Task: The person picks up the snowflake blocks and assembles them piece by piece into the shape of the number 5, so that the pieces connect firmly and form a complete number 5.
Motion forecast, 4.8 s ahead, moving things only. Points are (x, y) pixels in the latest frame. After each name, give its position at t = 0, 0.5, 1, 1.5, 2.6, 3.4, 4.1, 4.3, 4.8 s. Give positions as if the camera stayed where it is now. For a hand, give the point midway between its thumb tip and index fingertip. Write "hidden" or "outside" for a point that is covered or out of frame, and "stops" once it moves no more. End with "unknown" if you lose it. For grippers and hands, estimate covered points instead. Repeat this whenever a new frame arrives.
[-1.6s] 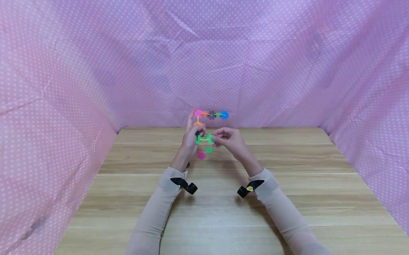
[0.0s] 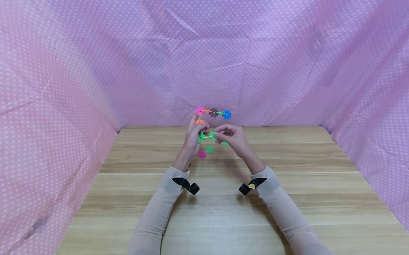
multicolored snowflake block assembly: (201, 123) (204, 125) (207, 131) (205, 130) (196, 126) (195, 125) stops
green snowflake block: (213, 136) (220, 134) (223, 136) (223, 134) (215, 129) (214, 128) stops
left hand: (201, 118) (209, 123) (221, 135) (221, 134) (212, 128) (212, 128) stops
right hand: (213, 134) (221, 131) (223, 133) (223, 132) (239, 136) (239, 143) stops

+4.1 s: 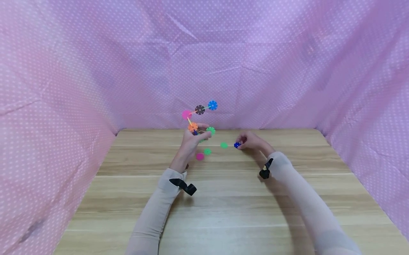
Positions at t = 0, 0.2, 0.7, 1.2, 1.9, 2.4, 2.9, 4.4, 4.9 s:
dark blue snowflake block: (237, 145) (237, 145) (236, 145) (226, 129) (220, 131) (220, 130) (218, 129) (216, 129) (214, 129)
right hand: (237, 146) (237, 146) (236, 145) (226, 129) (221, 130) (220, 131) (219, 130) stops

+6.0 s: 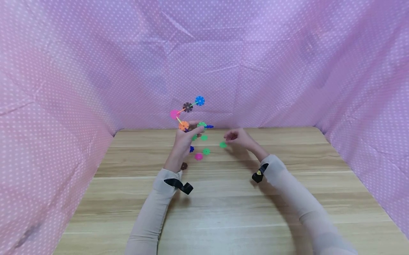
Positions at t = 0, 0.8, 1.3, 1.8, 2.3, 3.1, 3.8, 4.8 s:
green snowflake block: (223, 145) (223, 146) (222, 143) (219, 129) stops
right hand: (224, 141) (223, 148) (222, 143) (219, 127) (218, 128) (218, 128) (216, 129) (217, 126)

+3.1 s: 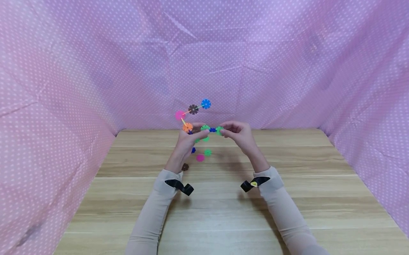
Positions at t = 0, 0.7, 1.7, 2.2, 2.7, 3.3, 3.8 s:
multicolored snowflake block assembly: (188, 127) (187, 127) (188, 127) (188, 127) (188, 126) (190, 127) (205, 151)
green snowflake block: (205, 129) (204, 129) (206, 128) (206, 128) (206, 129) (208, 130) (221, 149)
dark blue snowflake block: (213, 130) (212, 131) (213, 129) (213, 129) (213, 130) (215, 131) (228, 149)
green snowflake block: (219, 131) (218, 131) (219, 129) (219, 129) (218, 130) (221, 131) (234, 148)
left hand: (205, 129) (206, 129) (205, 128) (206, 129) (204, 128) (204, 128) (217, 161)
right hand: (220, 129) (218, 130) (219, 127) (219, 127) (219, 127) (221, 128) (233, 144)

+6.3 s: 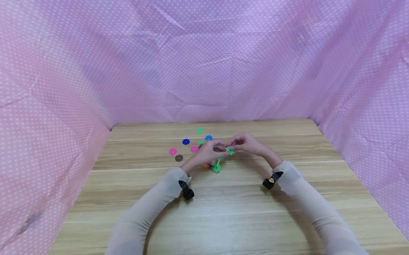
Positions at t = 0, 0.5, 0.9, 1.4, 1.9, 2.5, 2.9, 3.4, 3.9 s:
multicolored snowflake block assembly: (206, 165) (202, 169) (195, 168) (192, 167) (193, 165) stops
green snowflake block: (220, 156) (214, 158) (199, 152) (193, 149) (194, 147) stops
green snowflake block: (230, 151) (221, 148) (203, 140) (194, 136) (196, 135) stops
green snowflake block: (201, 144) (201, 144) (201, 144) (201, 144) (203, 144) (208, 142) (209, 134) (204, 133) (203, 131)
left hand: (227, 151) (219, 151) (203, 143) (194, 141) (195, 139) (196, 137) (196, 137) (196, 135) (196, 133)
right hand: (228, 148) (219, 141) (212, 139) (200, 144) (200, 145) (208, 142) (208, 134) (204, 133) (204, 132)

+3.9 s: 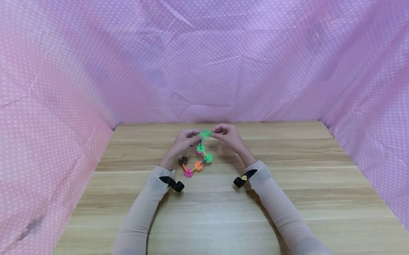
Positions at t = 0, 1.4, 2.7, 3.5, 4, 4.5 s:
green snowflake block: (201, 148) (202, 152) (202, 154) (199, 154) (195, 153) (194, 153)
dark blue snowflake block: (202, 142) (204, 146) (204, 148) (200, 147) (195, 146) (194, 147)
green snowflake block: (203, 135) (206, 139) (206, 142) (202, 141) (195, 143) (194, 143)
green snowflake block: (209, 133) (212, 137) (211, 138) (207, 136) (200, 138) (199, 138)
right hand: (210, 133) (209, 136) (209, 137) (204, 137) (203, 146) (197, 152)

